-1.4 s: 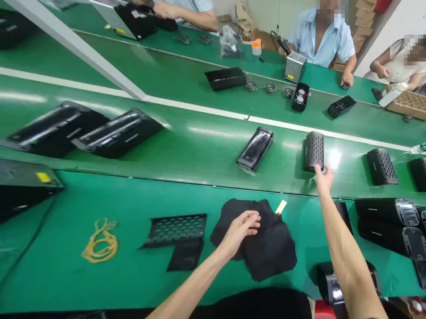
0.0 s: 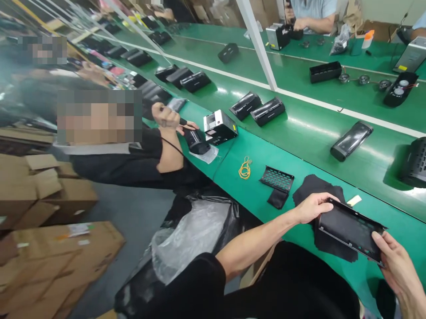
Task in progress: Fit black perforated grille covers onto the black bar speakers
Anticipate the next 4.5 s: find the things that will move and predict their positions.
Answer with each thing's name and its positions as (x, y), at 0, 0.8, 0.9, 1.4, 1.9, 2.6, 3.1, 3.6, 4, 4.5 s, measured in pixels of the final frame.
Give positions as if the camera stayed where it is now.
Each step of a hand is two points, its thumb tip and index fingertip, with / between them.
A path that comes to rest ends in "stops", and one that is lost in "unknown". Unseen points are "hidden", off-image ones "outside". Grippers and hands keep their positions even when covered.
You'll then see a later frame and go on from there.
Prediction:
black perforated grille cover: (351, 229) (361, 232) (360, 233) stops
left hand: (339, 210)/(340, 205) (342, 221)/(346, 204) (342, 219)/(345, 205) (338, 215)/(341, 209) (332, 217)/(340, 209) (327, 223)/(341, 207) (327, 224)/(341, 206) (333, 224)/(344, 203) (333, 226)/(343, 202) (329, 225)/(343, 202)
right hand: (371, 233)/(373, 235) (384, 250)/(385, 245) (382, 250)/(389, 249) (380, 244)/(379, 242) (379, 244)/(381, 247) (381, 247)/(386, 252) (381, 251)/(385, 255) (381, 251)/(387, 254) (380, 252)/(387, 257) (382, 256)/(387, 261)

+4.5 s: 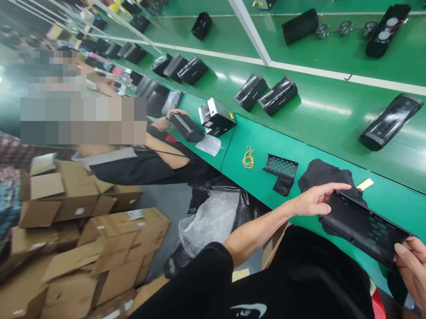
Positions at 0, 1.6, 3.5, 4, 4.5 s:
black perforated grille cover: (366, 229) (347, 191) (377, 186) (378, 204) (394, 218)
left hand: (333, 214)/(350, 189) (344, 168)/(365, 199) (367, 176)/(395, 158) (368, 179)/(398, 168) (385, 172)/(407, 165)
right hand: (393, 245)/(399, 247) (415, 142)/outside unknown

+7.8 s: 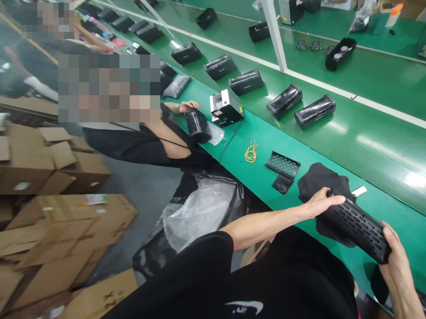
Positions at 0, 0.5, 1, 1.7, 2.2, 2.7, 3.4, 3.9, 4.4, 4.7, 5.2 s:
black bar speaker: (357, 228) (358, 226) (361, 222) (366, 222) (367, 211) (421, 159) outside hidden hidden hidden hidden
black perforated grille cover: (357, 228) (358, 226) (361, 223) (366, 222) (369, 211) (425, 157) outside hidden hidden hidden hidden
black perforated grille cover: (283, 165) (283, 165) (283, 165) (283, 165) (283, 165) (283, 165) (283, 165) (283, 165) (292, 164) (330, 191) (341, 215)
black mesh cloth sheet: hidden hidden hidden hidden hidden (339, 217) (340, 219) (338, 218) (333, 216) (314, 215) (337, 218)
left hand: (346, 199)/(336, 195) (343, 198)/(333, 196) (344, 211)/(336, 186) (341, 199)/(339, 184) (350, 191)/(346, 177) (331, 176)/(328, 175) (319, 215)/(318, 215) (300, 186)/(303, 182) (293, 160)/(295, 161) (327, 194)/(325, 193) (338, 194)/(336, 205)
right hand: (382, 228)/(381, 224) (376, 228)/(381, 221) (378, 230)/(379, 221) (383, 234)/(385, 226) (376, 237)/(381, 226) outside (354, 237)/(355, 246) unknown

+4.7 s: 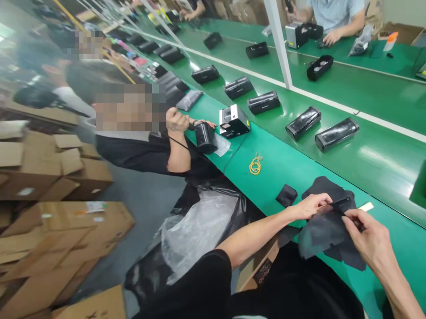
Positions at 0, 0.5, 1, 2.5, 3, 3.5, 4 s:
black perforated grille cover: (336, 206) (349, 233) (370, 235) (362, 237) stops
black mesh cloth sheet: (323, 234) (345, 237) (367, 237) (360, 236) (358, 234) stops
left hand: (333, 209)/(332, 208) (345, 210)/(343, 221) (324, 208)/(325, 200) (349, 213)/(347, 211) (347, 213)/(346, 211) (345, 212)/(346, 210) (343, 212)/(344, 210)
right hand: (344, 219)/(343, 220) (372, 231)/(377, 236) (391, 239)/(400, 248) (387, 245)/(392, 249) (384, 244)/(387, 246) stops

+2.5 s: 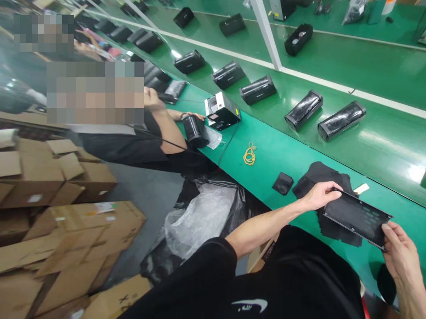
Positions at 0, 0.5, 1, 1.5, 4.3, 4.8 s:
black bar speaker: (341, 121) (341, 121) (341, 121) (341, 121) (393, 180) (402, 206)
left hand: (343, 195)/(342, 194) (342, 196)/(341, 194) (339, 196)/(342, 193) (338, 195)/(340, 193) (371, 178)/(387, 157) (357, 178)/(389, 126)
right hand: (381, 223)/(386, 226) (378, 223)/(382, 224) (377, 221)/(382, 225) (376, 221)/(380, 224) (374, 211)/outside unknown

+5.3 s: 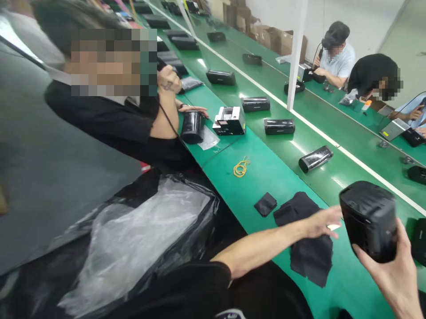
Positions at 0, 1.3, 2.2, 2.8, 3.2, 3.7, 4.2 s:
black bar speaker: (369, 222) (322, 222) (336, 234) (373, 210) (375, 208) (374, 198) (374, 198)
black perforated grille cover: hidden hidden (341, 232) (376, 210) (378, 208) (376, 198) (376, 198)
left hand: (340, 213)/(348, 211) (326, 199)/(322, 194) (334, 209)/(336, 195) (326, 192)/(322, 192) (335, 208)/(332, 210) unknown
right hand: (357, 237)/(384, 218) (349, 245)/(351, 235) (342, 252)/(350, 244) (373, 216)/(373, 223) (375, 219)/(376, 223) outside outside

